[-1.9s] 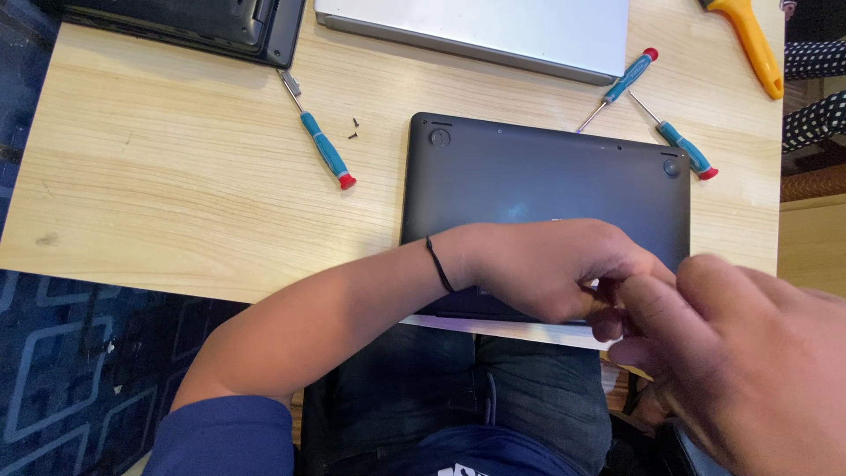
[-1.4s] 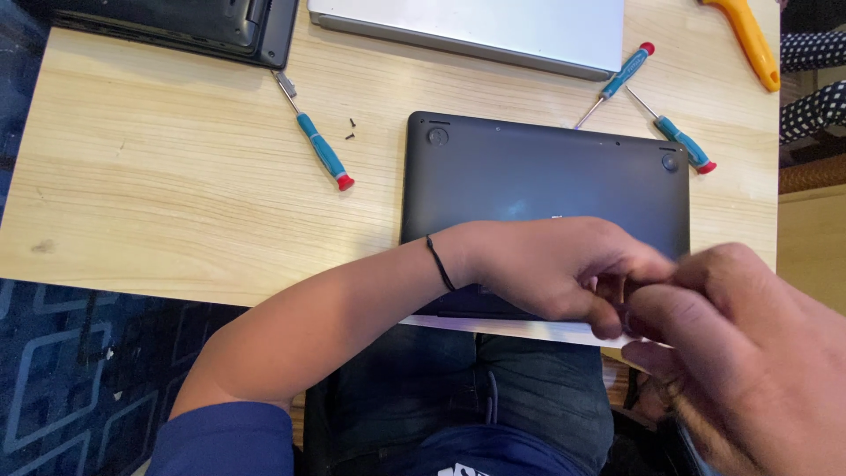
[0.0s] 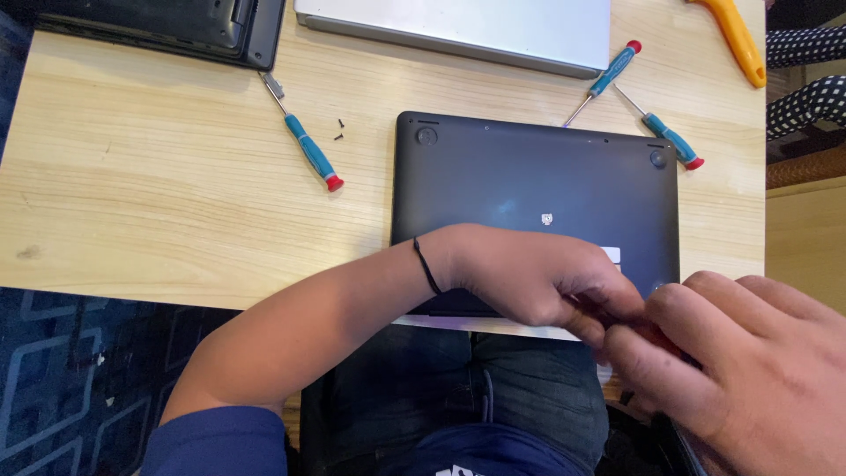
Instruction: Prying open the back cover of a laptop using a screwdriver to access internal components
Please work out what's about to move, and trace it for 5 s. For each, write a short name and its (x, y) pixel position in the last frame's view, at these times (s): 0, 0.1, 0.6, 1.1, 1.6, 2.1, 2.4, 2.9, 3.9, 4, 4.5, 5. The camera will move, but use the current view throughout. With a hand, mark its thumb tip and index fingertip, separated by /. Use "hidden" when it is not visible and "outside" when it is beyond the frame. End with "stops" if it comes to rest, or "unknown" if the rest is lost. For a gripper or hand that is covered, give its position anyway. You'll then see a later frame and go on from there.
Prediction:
red tester screwdriver: hidden hidden hidden (612, 320) (573, 322) (531, 324) (516, 311) (518, 321) (500, 316) (503, 326) hidden hidden
left hand: (612, 357)/(605, 353) (601, 354)/(613, 355) (611, 328)/(618, 336) (619, 362)/(607, 331) (596, 348)/(622, 324) (553, 164)/(565, 165) (568, 156)/(574, 161) (567, 154)/(568, 157) (551, 139)/(560, 145) (550, 138)/(562, 142) (440, 318)/(479, 356) (503, 345)/(530, 304)
right hand: (614, 371)/(620, 342) (599, 394)/(623, 348) (633, 371)/(569, 304) (663, 408)/(562, 325) (623, 367)/(606, 311) (567, 354)/(544, 321) (545, 330)/(529, 306) (542, 356)/(531, 317) (519, 334)/(523, 309) (521, 358)/(522, 338) (518, 396)/(451, 354) (526, 337)/(518, 302)

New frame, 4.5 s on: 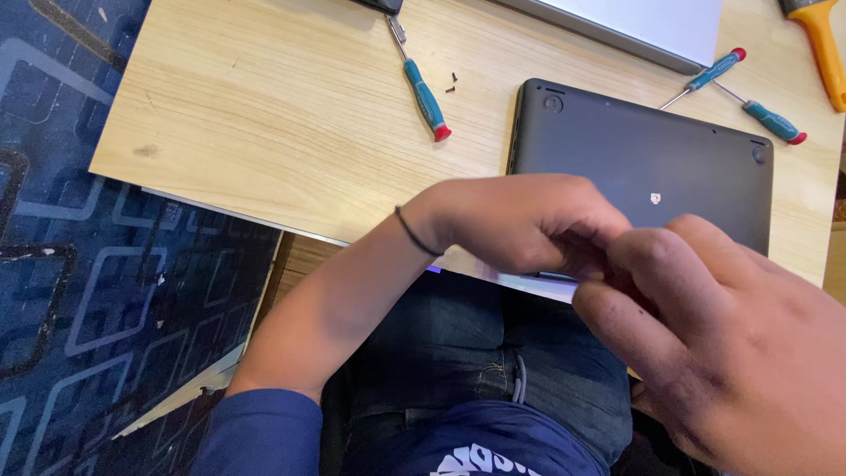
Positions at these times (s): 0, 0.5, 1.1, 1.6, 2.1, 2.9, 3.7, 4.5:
red tester screwdriver: hidden hidden (622, 279) (593, 269) hidden hidden hidden hidden
left hand: (566, 263)/(615, 297) (641, 290)/(682, 251) (589, 273)/(613, 275) (638, 304)/(586, 261) (637, 307)/(602, 271) (617, 275)/(629, 279) (574, 267)/(600, 274) (571, 263)/(589, 261)
right hand: (651, 338)/(593, 290) (649, 291)/(647, 256) (618, 285)/(658, 291) (611, 294)/(630, 257) (642, 296)/(629, 274) (604, 294)/(638, 269) (645, 318)/(603, 277) (680, 312)/(597, 272)

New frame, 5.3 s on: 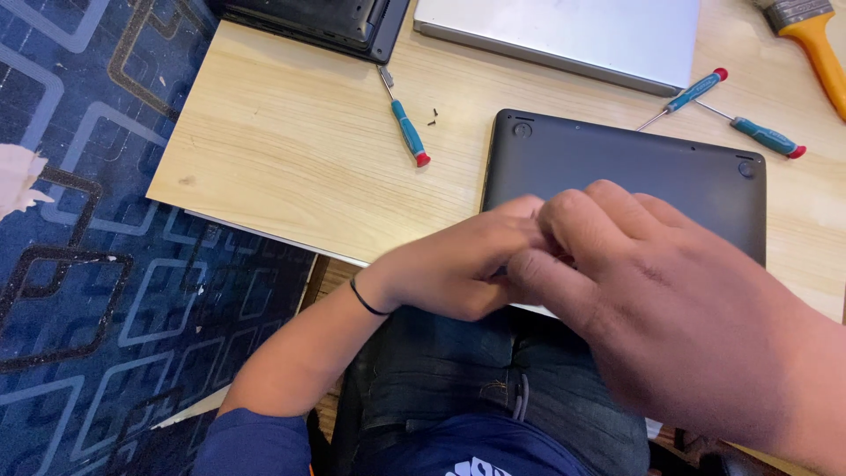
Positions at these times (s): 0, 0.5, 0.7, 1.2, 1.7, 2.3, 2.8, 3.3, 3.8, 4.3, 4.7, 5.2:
black laptop: (627, 172) (627, 172) (627, 172) (627, 172) (627, 172) (657, 206) (664, 228) (678, 218) (761, 184) (785, 181) (822, 169) (835, 155)
black laptop back cover: (627, 172) (627, 172) (627, 172) (627, 172) (627, 172) (657, 206) (664, 228) (678, 222) (762, 194) (785, 215) (827, 191) (837, 177)
red tester screwdriver: hidden (651, 151) (673, 78) (612, 74) stops
teal precision screwdriver with red cap: (686, 98) (686, 98) (686, 98) (685, 99) (684, 100) (744, 139) (767, 211) outside outside (814, 169) outside outside
left hand: (548, 285)/(568, 283) (531, 216)/(544, 199) (484, 158)/(493, 125) (530, 119)/(520, 109) (558, 106)/(525, 102) (559, 111)/(532, 114) (537, 174)/(526, 133) (527, 154)/(503, 101) (619, 112)/(587, 91) (668, 130)/(616, 95) (628, 129)/(594, 92) (633, 117)/(605, 93)
right hand: (611, 314)/(539, 269) (765, 155)/(688, 114) (705, 76)/(700, 65) (652, 90)/(652, 57) (696, 108)/(701, 88) (758, 153)/(755, 143) (789, 226)/(781, 217) outside/(845, 237) outside (833, 192)/(821, 183) outside outside

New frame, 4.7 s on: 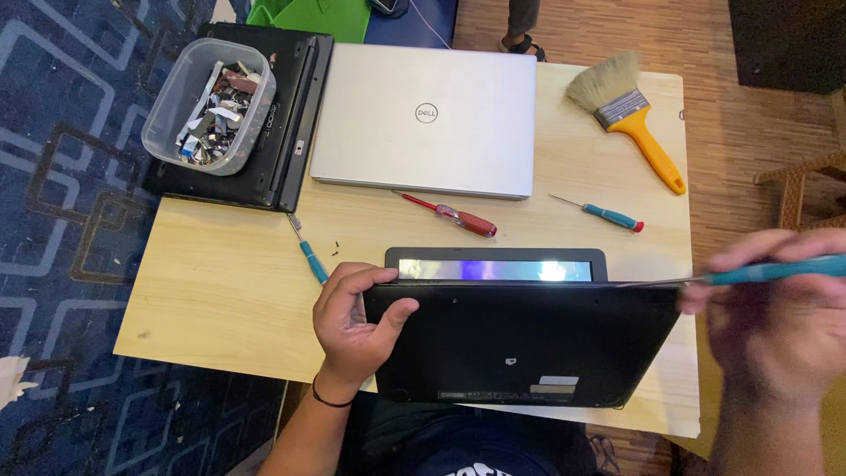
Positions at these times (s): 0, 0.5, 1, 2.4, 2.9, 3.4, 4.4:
teal precision screwdriver with red cap: (747, 275) (628, 263) (618, 271) (571, 200) (572, 195) (551, 199) (538, 199)
left hand: (413, 300)/(389, 275) (415, 292)/(397, 275) (416, 293)/(400, 277) (408, 270)/(404, 268) (422, 236)/(404, 261) (415, 235)/(408, 258) (420, 235)/(410, 256)
right hand: (823, 275)/(786, 253) (633, 263)/(672, 246) (617, 278)/(661, 252) (569, 161)/(571, 165) (569, 164)/(573, 166) (544, 158)/(545, 167) (533, 169)/(541, 168)

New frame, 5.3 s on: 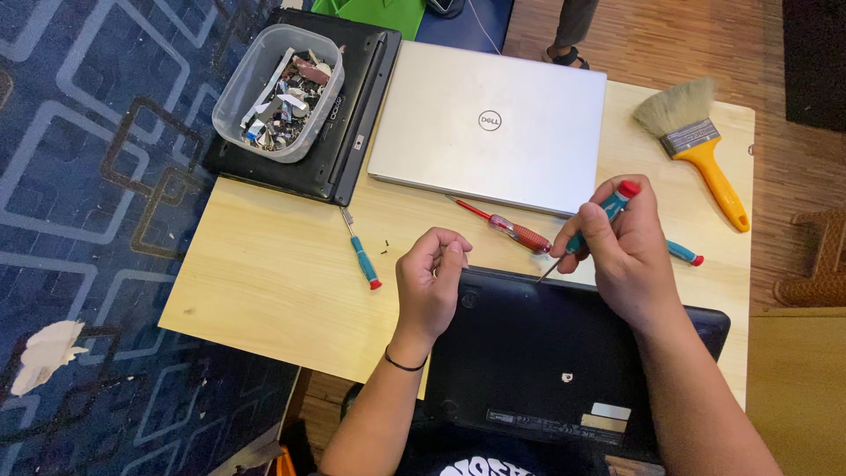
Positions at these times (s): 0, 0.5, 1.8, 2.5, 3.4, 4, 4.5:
black laptop: (566, 370) (561, 360) (567, 382) (549, 356) (552, 346) (553, 347) (566, 356)
black laptop back cover: (566, 373) (561, 360) (591, 431) (572, 393) (576, 379) (576, 383) (580, 387)
teal precision screwdriver with red cap: (591, 227) (611, 253) outside (727, 368) (615, 305) (564, 248) (608, 260)
left hand: (454, 243)/(467, 249) (464, 284)/(446, 260) (435, 316)/(474, 303) (491, 375)/(456, 324) (487, 365)/(457, 323) stops
right hand: (589, 206)/(595, 200) (598, 249)/(609, 244) outside (711, 356)/(746, 348) (592, 323)/(604, 300) (543, 249)/(556, 258) (583, 266)/(597, 267)

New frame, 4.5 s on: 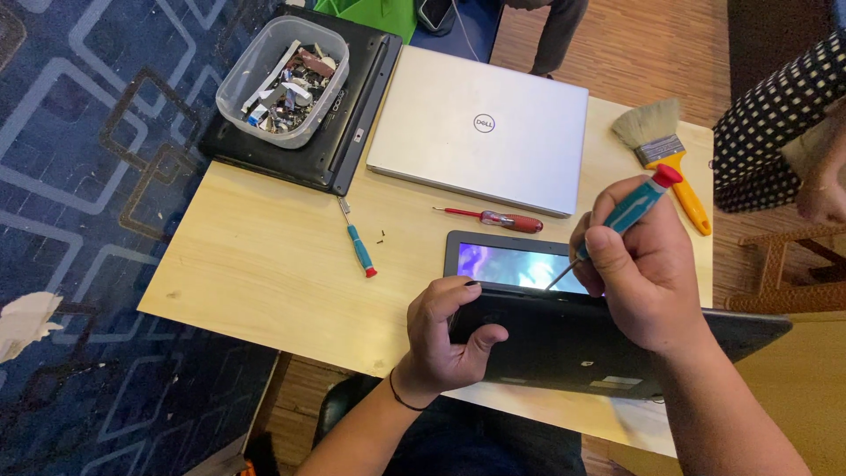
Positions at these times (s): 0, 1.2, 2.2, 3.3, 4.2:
black laptop: (571, 321) (587, 320) (618, 327) (613, 324) (597, 318)
black laptop back cover: (584, 349) (598, 349) (622, 359) (635, 379) (633, 381)
teal precision screwdriver with red cap: (615, 225) (658, 222) (840, 231) (587, 247) (838, 398)
left hand: (501, 334)/(471, 290) (522, 335)/(483, 287) (537, 335)/(491, 286) (534, 352)/(506, 315) (500, 335)/(495, 293)
right hand: (594, 229)/(603, 234) (638, 228)/(638, 237) (802, 240)/(784, 235) (583, 267)/(591, 262) (794, 381)/(790, 359)

